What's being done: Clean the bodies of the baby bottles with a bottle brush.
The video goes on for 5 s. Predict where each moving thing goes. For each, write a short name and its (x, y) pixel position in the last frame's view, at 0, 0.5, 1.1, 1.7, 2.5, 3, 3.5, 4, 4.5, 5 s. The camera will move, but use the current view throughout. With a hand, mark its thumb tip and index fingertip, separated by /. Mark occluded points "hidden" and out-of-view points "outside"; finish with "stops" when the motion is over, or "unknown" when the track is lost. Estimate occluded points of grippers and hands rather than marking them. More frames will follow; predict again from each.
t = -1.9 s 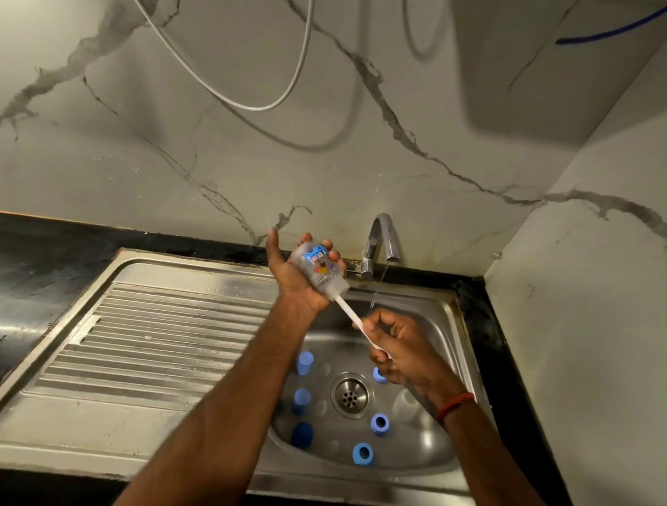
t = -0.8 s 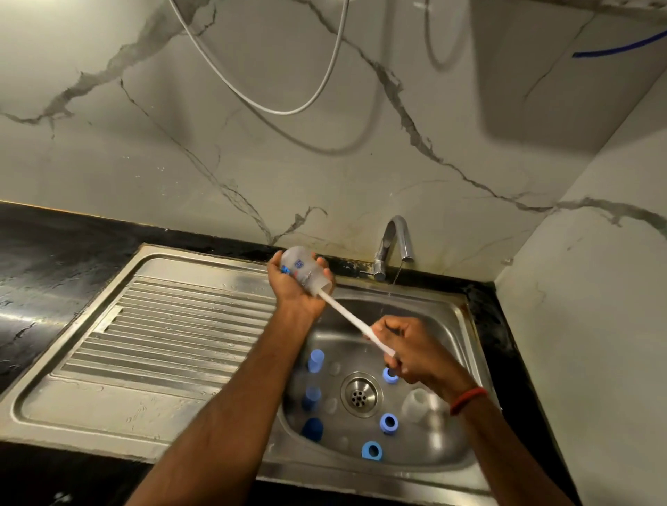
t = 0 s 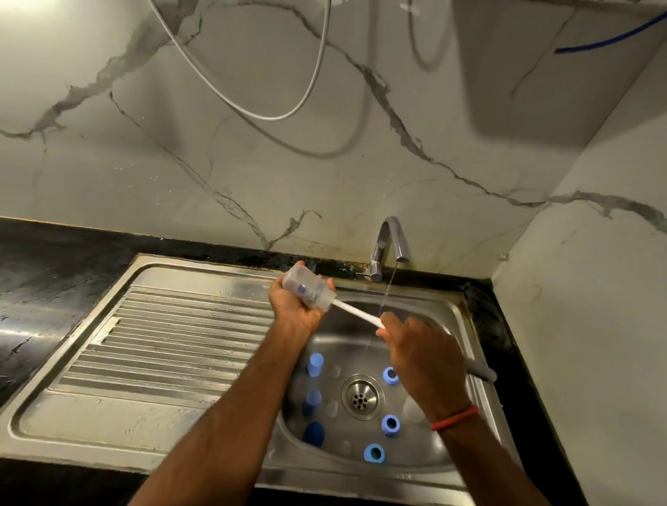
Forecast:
white bottle brush with grey bristles: (370, 318) (370, 316) (364, 319) (376, 310) (374, 313) (376, 318) (367, 323) (366, 321) (370, 321) (353, 315)
clear baby bottle with cartoon print: (308, 288) (321, 287) (309, 280) (313, 277) (313, 284) (309, 291) (300, 297) (294, 298) (299, 302) (289, 297)
left hand: (293, 271)/(309, 265) (290, 268)/(327, 270) (285, 255)/(306, 260) (315, 262)/(306, 271) (299, 265)/(308, 278) (312, 276)/(313, 282) (284, 282)/(298, 290) (303, 287)/(299, 284) (296, 283)/(298, 286) (275, 275)/(289, 281)
right hand: (378, 336)/(387, 338) (379, 320)/(391, 332) (379, 327)/(381, 346) (386, 321)/(386, 336) (391, 331)/(388, 330) (393, 336)/(390, 336) (384, 344)/(381, 340) (383, 339)/(379, 333) (388, 338)/(384, 331) (369, 334)/(366, 329)

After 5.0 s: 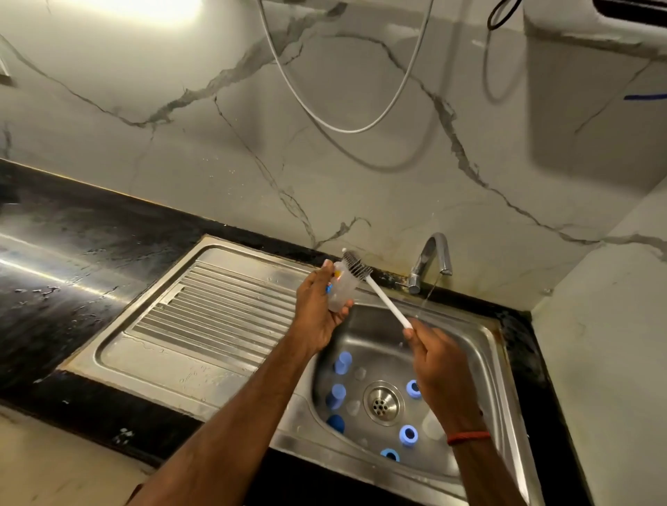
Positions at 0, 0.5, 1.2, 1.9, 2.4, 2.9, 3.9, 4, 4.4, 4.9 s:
white bottle brush with grey bristles: (396, 312) (388, 310) (398, 309) (408, 312) (404, 308) (411, 320) (404, 306) (411, 318) (425, 319) (453, 321)
clear baby bottle with cartoon print: (342, 286) (337, 286) (355, 295) (355, 293) (347, 285) (348, 290) (346, 284) (342, 281) (341, 285) (345, 291)
left hand: (334, 263)/(342, 272) (334, 262)/(337, 272) (349, 273)/(351, 288) (358, 274)/(359, 280) (341, 261)/(348, 270) (342, 264)/(353, 280) (337, 264)/(353, 281) (334, 262)/(348, 278) (332, 263)/(344, 276) (343, 274)/(346, 281)
right hand: (409, 331)/(406, 327) (404, 328)/(399, 318) (413, 322)/(406, 318) (420, 328)/(416, 312) (420, 324)/(414, 312) (427, 334)/(418, 321) (419, 322)/(413, 310) (426, 332)/(418, 320) (438, 333)/(431, 330) (461, 341)/(454, 349)

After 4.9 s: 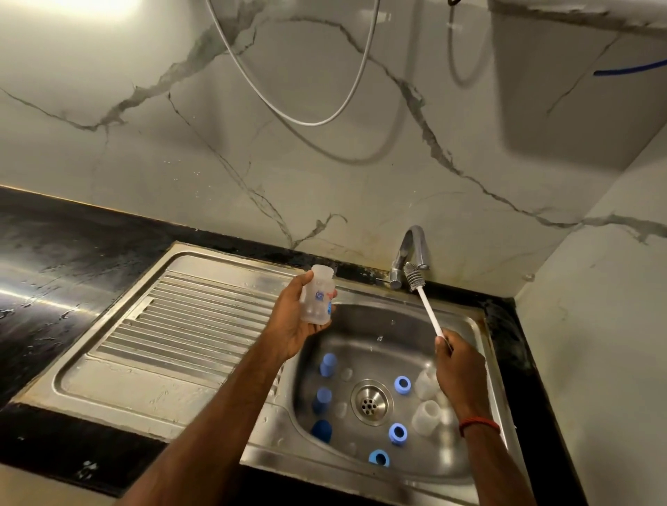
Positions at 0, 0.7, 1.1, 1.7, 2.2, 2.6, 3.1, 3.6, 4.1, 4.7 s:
white bottle brush with grey bristles: (432, 317) (367, 315) (363, 317) (365, 303) (359, 310) (360, 299) (354, 319) (363, 334) (374, 335) (354, 330)
clear baby bottle with cartoon print: (318, 294) (322, 293) (319, 299) (314, 293) (312, 297) (312, 297) (309, 300) (305, 301) (299, 305) (307, 304)
left hand: (314, 278)/(319, 283) (303, 270)/(319, 271) (304, 272)/(319, 275) (308, 265)/(324, 279) (306, 281)/(320, 282) (308, 261)/(322, 278) (297, 271)/(314, 273) (295, 261)/(312, 273) (285, 279)/(305, 282) (297, 287)/(313, 287)
right hand: (441, 337)/(436, 346) (382, 331)/(375, 329) (379, 329)/(375, 325) (379, 317)/(375, 315) (371, 325)/(369, 322) (376, 313)/(372, 311) (368, 333)/(364, 329) (379, 349)/(371, 339) (392, 353)/(381, 348) (368, 346)/(364, 331)

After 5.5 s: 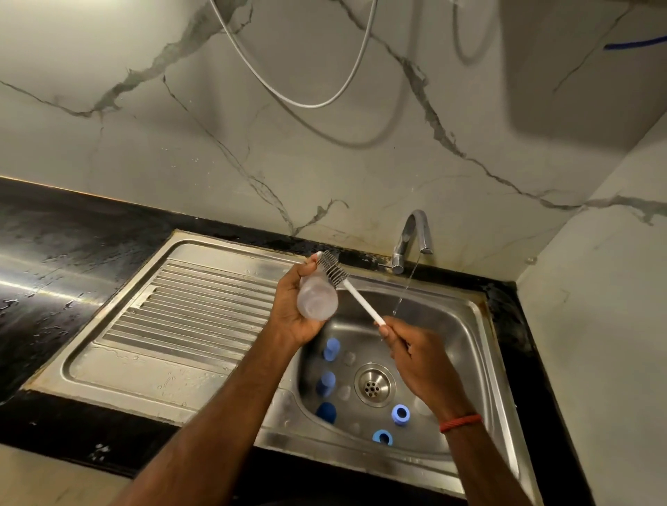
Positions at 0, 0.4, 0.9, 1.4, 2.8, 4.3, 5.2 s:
white bottle brush with grey bristles: (370, 310) (374, 308) (414, 316) (463, 342) (481, 355) (454, 314) (421, 321)
clear baby bottle with cartoon print: (317, 294) (320, 294) (365, 306) (404, 355) (430, 437) stops
bright blue bottle collar ring: (382, 437) (382, 437) (382, 437) (382, 437) (382, 437) (386, 318) (367, 284)
left hand: (321, 264)/(327, 260) (317, 264)/(320, 255) (357, 295)/(358, 280) (415, 374)/(408, 346) (412, 436)/(421, 410) (382, 312)/(399, 313) (364, 270)/(377, 278)
right hand: (383, 325)/(374, 319) (388, 323)/(379, 324) (419, 330)/(420, 341) (473, 364)/(462, 355) (495, 373)/(486, 353) (462, 330)/(457, 320) (433, 350)/(430, 331)

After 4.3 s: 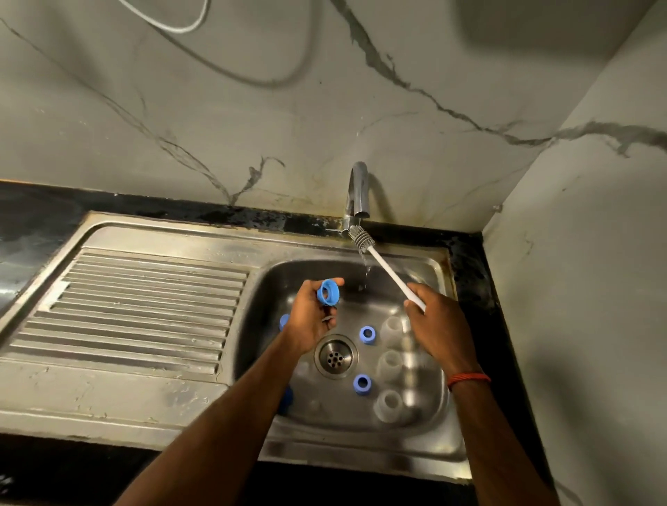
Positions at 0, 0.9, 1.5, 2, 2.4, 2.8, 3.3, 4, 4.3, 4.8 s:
white bottle brush with grey bristles: (400, 283) (351, 302) (337, 298) (331, 310) (345, 300) (324, 314) (335, 296) (325, 308) (335, 296) (341, 303)
bright blue bottle collar ring: (328, 293) (295, 261) (282, 258) (276, 262) (286, 266) (278, 263) (290, 265) (264, 265) (277, 261) (271, 269)
left hand: (323, 287)/(344, 285) (291, 244)/(309, 251) (274, 240)/(295, 246) (272, 242)/(285, 247) (280, 261)/(288, 258) (258, 247)/(283, 248) (285, 251)/(287, 241) (238, 237)/(268, 238) (254, 230)/(290, 238) (236, 236)/(288, 249)
right hand: (409, 301)/(404, 289) (365, 334)/(362, 313) (354, 309)/(352, 297) (346, 324)/(343, 317) (361, 317)/(356, 307) (338, 328)/(336, 321) (346, 314)/(345, 313) (341, 325)/(338, 324) (352, 318)/(348, 315) (357, 318)/(353, 314)

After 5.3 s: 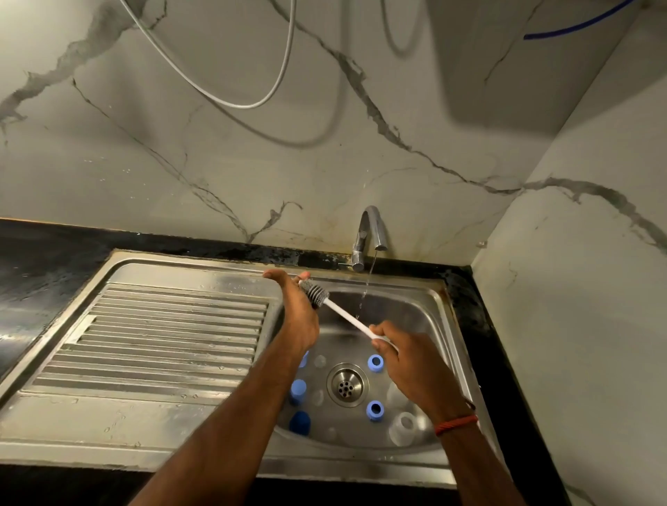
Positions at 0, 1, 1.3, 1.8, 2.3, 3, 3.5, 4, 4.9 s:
white bottle brush with grey bristles: (361, 326) (361, 326) (368, 325) (364, 312) (348, 314) (358, 320) (357, 319) (371, 312) (373, 310)
bright blue bottle collar ring: hidden hidden (300, 281) (316, 287) (311, 287) (294, 288) (316, 288) (315, 273) (306, 276)
left hand: (268, 267)/(312, 271) (268, 272)/(319, 275) (282, 265)/(308, 267) (304, 262)/(330, 259) (283, 262)/(326, 257) (287, 272)/(297, 277) (294, 260)/(319, 261) (308, 259)/(317, 253) (285, 259)/(304, 260)
right hand: (373, 338)/(371, 337) (377, 342)/(370, 336) (383, 341)/(377, 336) (378, 328)/(373, 325) (362, 329)/(359, 328) (373, 339)/(368, 335) (367, 336)/(364, 327) (384, 326)/(383, 315) (385, 330)/(381, 326)

